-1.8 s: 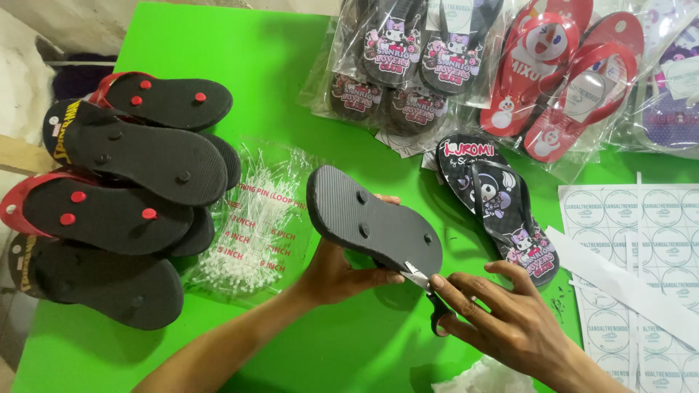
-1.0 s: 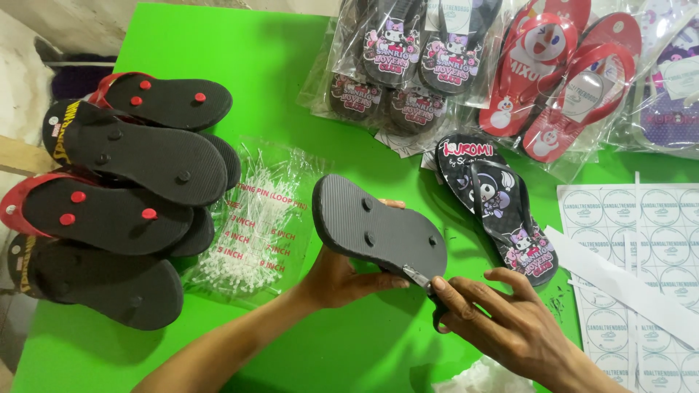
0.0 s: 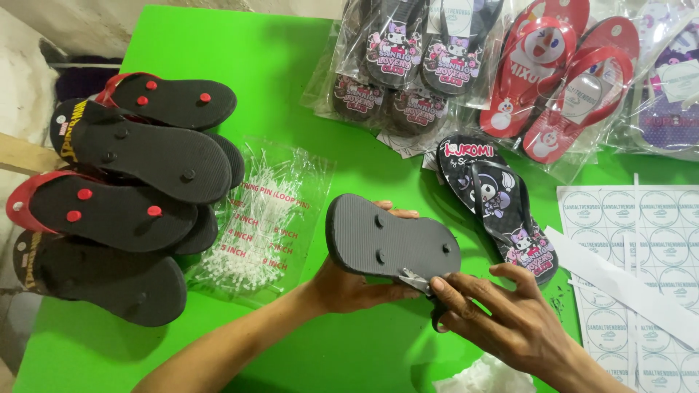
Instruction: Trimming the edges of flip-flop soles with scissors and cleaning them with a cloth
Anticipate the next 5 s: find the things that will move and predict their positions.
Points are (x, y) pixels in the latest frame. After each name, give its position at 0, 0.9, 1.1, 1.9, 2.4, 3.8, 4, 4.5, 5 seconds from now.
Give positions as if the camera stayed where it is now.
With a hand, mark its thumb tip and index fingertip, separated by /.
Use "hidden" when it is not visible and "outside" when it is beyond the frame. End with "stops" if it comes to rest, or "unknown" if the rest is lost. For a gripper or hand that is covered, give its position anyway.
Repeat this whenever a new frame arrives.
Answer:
black Kuromi flip-flop: (393, 241) (393, 236) (393, 236) (395, 238) (395, 241) (384, 230) (384, 229) (387, 232) (390, 236)
black-handled scissors: (427, 288) (419, 283) (418, 282) (415, 284) (410, 285) (448, 259) stops
left hand: (413, 293)/(406, 224) (410, 288)/(403, 219) (410, 287)/(406, 221) (410, 287)/(405, 223) (410, 292)/(404, 223) (393, 249)/(382, 235) (393, 249)/(380, 237) (397, 251)/(384, 241) (401, 256)/(390, 243)
right hand: (439, 314)/(439, 282) (437, 311)/(430, 280) (439, 309)/(432, 279) (433, 306)/(427, 280) (429, 310)/(420, 281) (452, 296)/(457, 258) stops

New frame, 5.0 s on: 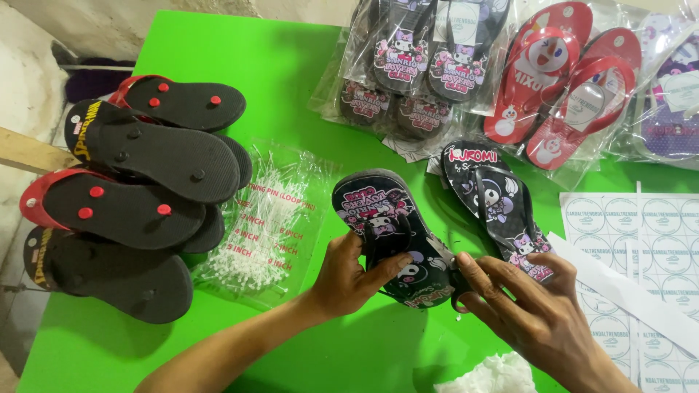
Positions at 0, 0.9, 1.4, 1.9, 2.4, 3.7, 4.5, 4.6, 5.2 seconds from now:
black Kuromi flip-flop: (395, 238) (378, 223) (371, 226) (360, 218) (360, 218) (365, 224) (369, 228) stops
black-handled scissors: (452, 261) (441, 278) (441, 262) (435, 269) (433, 270) (428, 270) stops
left hand: (406, 258)/(395, 245) (383, 245)/(368, 198) (370, 239)/(382, 196) (361, 209)/(370, 207) (358, 208)/(369, 206) (369, 215)/(380, 211) (377, 220)/(381, 231) stops
right hand: (458, 297)/(462, 261) (450, 315)/(443, 270) (447, 296)/(445, 254) (449, 304)/(439, 263) (444, 302)/(437, 263) (440, 303)/(432, 264) stops

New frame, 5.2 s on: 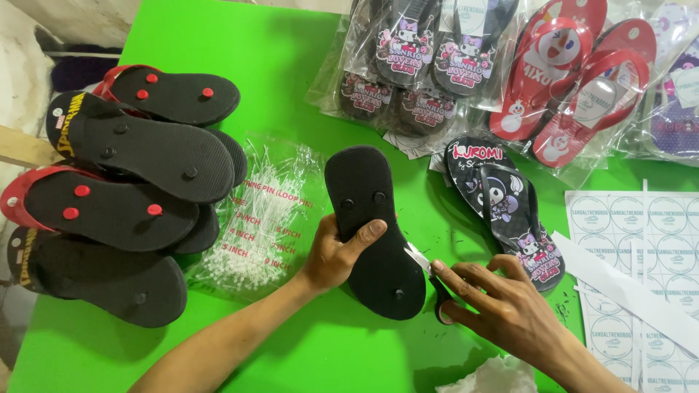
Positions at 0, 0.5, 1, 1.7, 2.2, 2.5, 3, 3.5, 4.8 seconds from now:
black Kuromi flip-flop: (374, 233) (374, 234) (378, 237) (377, 237) (376, 236) (379, 239) (380, 239) (381, 241) (387, 249)
left hand: (382, 225)/(385, 232) (384, 227)/(395, 222) (388, 231)/(399, 227) (388, 231)/(399, 228) (386, 229)/(396, 226) (389, 232)/(399, 230) (389, 232)/(400, 229) (390, 234)/(401, 233) (397, 248)/(410, 241)

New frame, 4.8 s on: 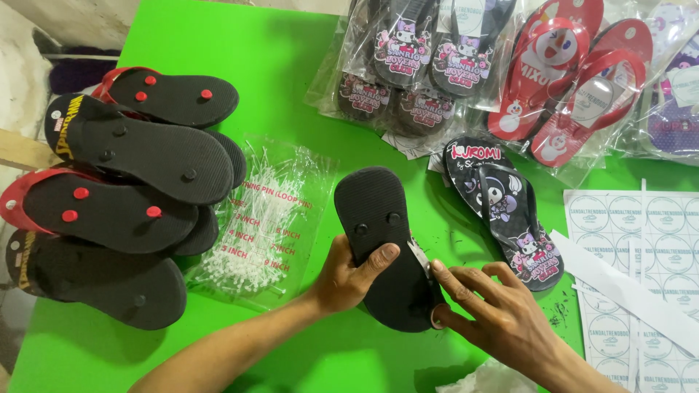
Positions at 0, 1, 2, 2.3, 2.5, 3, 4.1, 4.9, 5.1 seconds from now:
black Kuromi flip-flop: (387, 250) (389, 253) (393, 261) (393, 259) (396, 262) (400, 265) (397, 292) (377, 296) (380, 298)
black-handled scissors: (428, 269) (430, 270) (431, 269) (433, 267) (432, 267) (433, 265) (449, 258) (464, 271) (461, 278)
left hand: (397, 249)/(409, 242) (398, 253)/(413, 239) (404, 263)/(381, 282) (404, 261)/(383, 281) (405, 262)/(394, 280) (410, 267)/(410, 276) (407, 281)/(426, 236) (408, 275)/(415, 241) (409, 277)/(418, 244)
right hand: (431, 306)/(433, 266) (434, 315)/(433, 268) (431, 317)/(434, 270) (430, 316)/(437, 268) (429, 316)/(436, 267) (430, 315)/(437, 266) (454, 300)/(455, 254) (474, 307)/(473, 269) (470, 309)/(468, 271)

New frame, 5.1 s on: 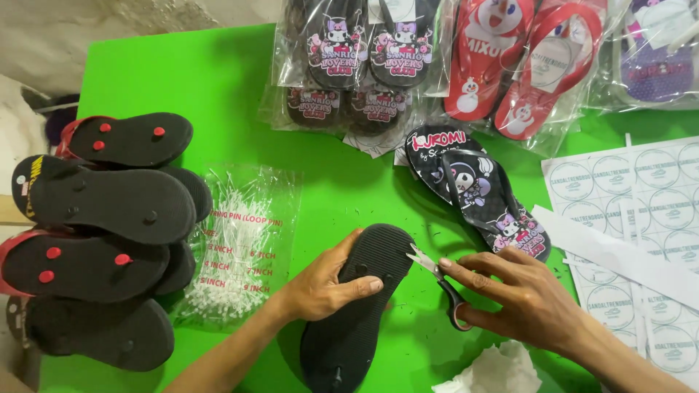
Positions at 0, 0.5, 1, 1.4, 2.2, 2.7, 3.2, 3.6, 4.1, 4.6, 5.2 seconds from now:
black Kuromi flip-flop: (355, 309) (354, 312) (351, 314) (350, 315) (347, 319) (346, 320) (345, 322) (348, 312) (333, 259) (323, 224) (342, 217)
black-handled scissors: (439, 273) (441, 270) (442, 273) (445, 275) (440, 278) (439, 278) (438, 276) (445, 271) (465, 243) (430, 298) (428, 287)
left hand: (379, 284)/(390, 246) (383, 290)/(395, 255) (381, 294)/(395, 261) (379, 297)/(393, 268) (380, 300)/(392, 271) (379, 302)/(397, 270) (381, 305)/(398, 274) (376, 285)/(398, 255) (295, 225)/(344, 207) (276, 207)/(276, 170) (373, 280)/(319, 179)
right hand: (454, 303)/(442, 266) (460, 304)/(446, 263) (462, 306)/(443, 265) (464, 311)/(442, 267) (460, 315)/(439, 270) (459, 314)/(439, 270) (459, 311)/(438, 269) (459, 306)/(447, 262) (479, 279)/(474, 223) (450, 321)/(437, 289) (451, 310)/(436, 282)

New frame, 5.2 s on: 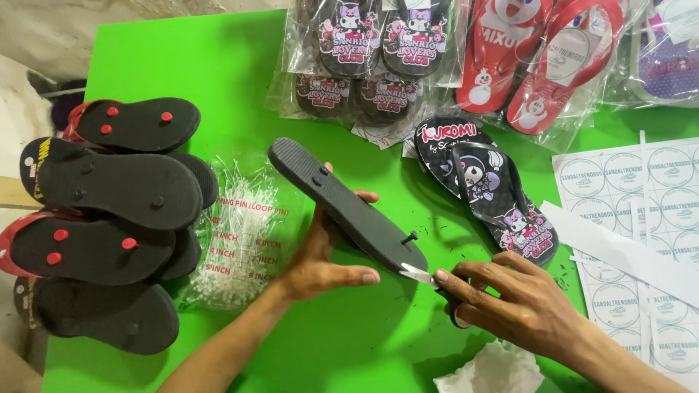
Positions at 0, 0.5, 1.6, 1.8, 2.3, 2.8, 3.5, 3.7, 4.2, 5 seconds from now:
black Kuromi flip-flop: (348, 209) (350, 209) (342, 216) (347, 218) (353, 220) (357, 225) (363, 230) (363, 229) (366, 232) (361, 205)
black-handled scissors: (434, 282) (432, 283) (439, 262) (441, 257) (442, 256) (436, 262) (437, 262) (437, 263) (435, 264) (514, 208)
left hand: (378, 272)/(327, 170) (385, 267)/(332, 176) (376, 244)/(337, 192) (373, 243)/(345, 207) (377, 246)/(356, 213) (378, 250)/(364, 214) (383, 255)/(370, 214) (384, 255)/(370, 212) (387, 258)/(376, 218) (353, 250)/(334, 173)
right hand: (455, 305)/(441, 277) (450, 308)/(441, 280) (449, 293)/(446, 262) (452, 289)/(448, 256) (455, 290)/(449, 256) (451, 290)/(443, 260) (448, 292)/(442, 263) (448, 294)/(443, 263) (449, 296)/(442, 264) (514, 242)/(523, 199)

